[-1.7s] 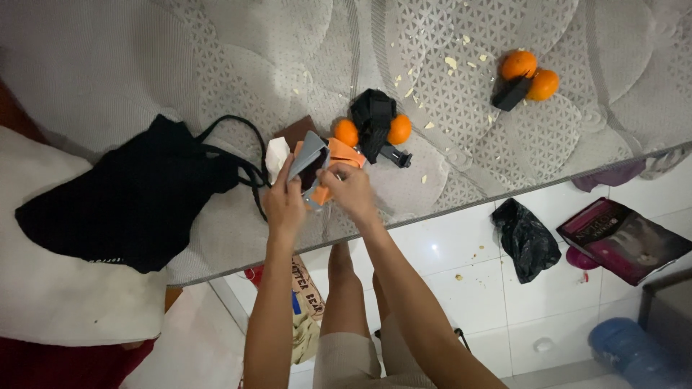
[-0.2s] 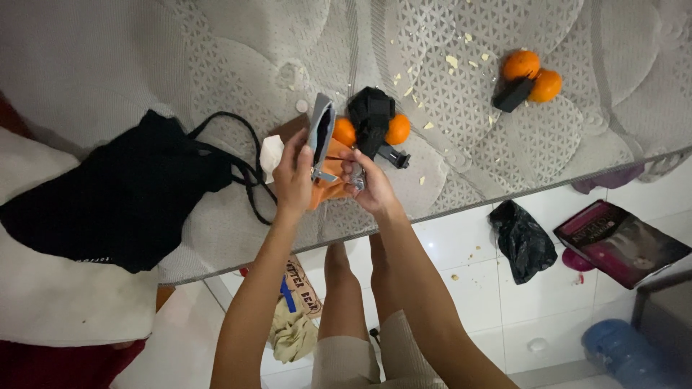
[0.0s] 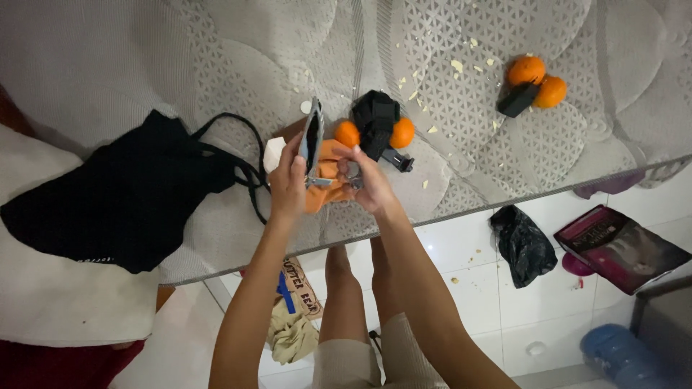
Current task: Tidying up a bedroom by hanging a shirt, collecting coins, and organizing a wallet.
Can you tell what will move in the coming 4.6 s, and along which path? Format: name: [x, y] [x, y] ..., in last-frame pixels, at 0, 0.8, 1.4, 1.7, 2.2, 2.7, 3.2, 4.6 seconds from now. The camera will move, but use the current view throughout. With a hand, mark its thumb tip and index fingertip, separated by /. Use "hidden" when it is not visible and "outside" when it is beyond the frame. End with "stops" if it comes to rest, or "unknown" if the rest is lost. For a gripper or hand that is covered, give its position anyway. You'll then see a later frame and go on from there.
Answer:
gray card wallet: [313, 140] [255, 119] [232, 135] stops
brown leather pouch: [292, 132] [292, 132] [307, 159] [310, 182] [308, 190] [308, 193] [309, 194] [317, 210]
left hand: [303, 157]/[304, 138] [257, 136]/[248, 130] [293, 184]/[285, 175] [317, 184]/[303, 173] [342, 210]/[315, 172] [343, 211]/[321, 182] [323, 206]/[310, 177] [304, 209]/[301, 185]
right hand: [355, 148]/[336, 151] [313, 112]/[318, 103] [327, 149]/[324, 142] [325, 185]/[336, 173] [350, 195]/[348, 199] [339, 203]/[334, 192] [336, 199]/[321, 187] [350, 197]/[351, 196]

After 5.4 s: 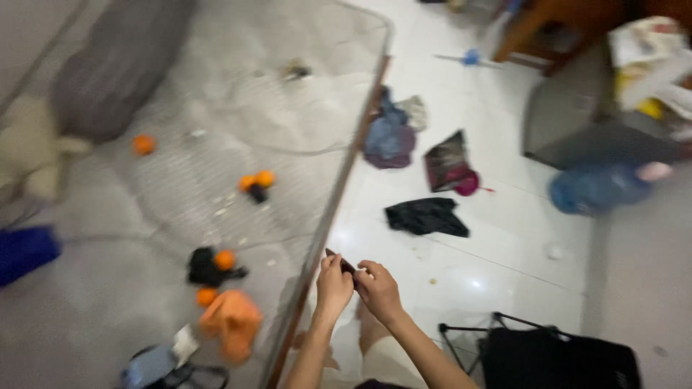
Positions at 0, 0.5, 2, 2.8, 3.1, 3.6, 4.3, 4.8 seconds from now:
brown leather pouch: [344, 265] [426, 214] outside outside outside outside outside outside
left hand: [343, 270]/[337, 253] [412, 206]/[412, 202] [534, 2]/[533, 4] outside outside outside outside outside
right hand: [356, 282]/[357, 276] [425, 220]/[423, 200] outside outside/[609, 5] outside outside outside outside

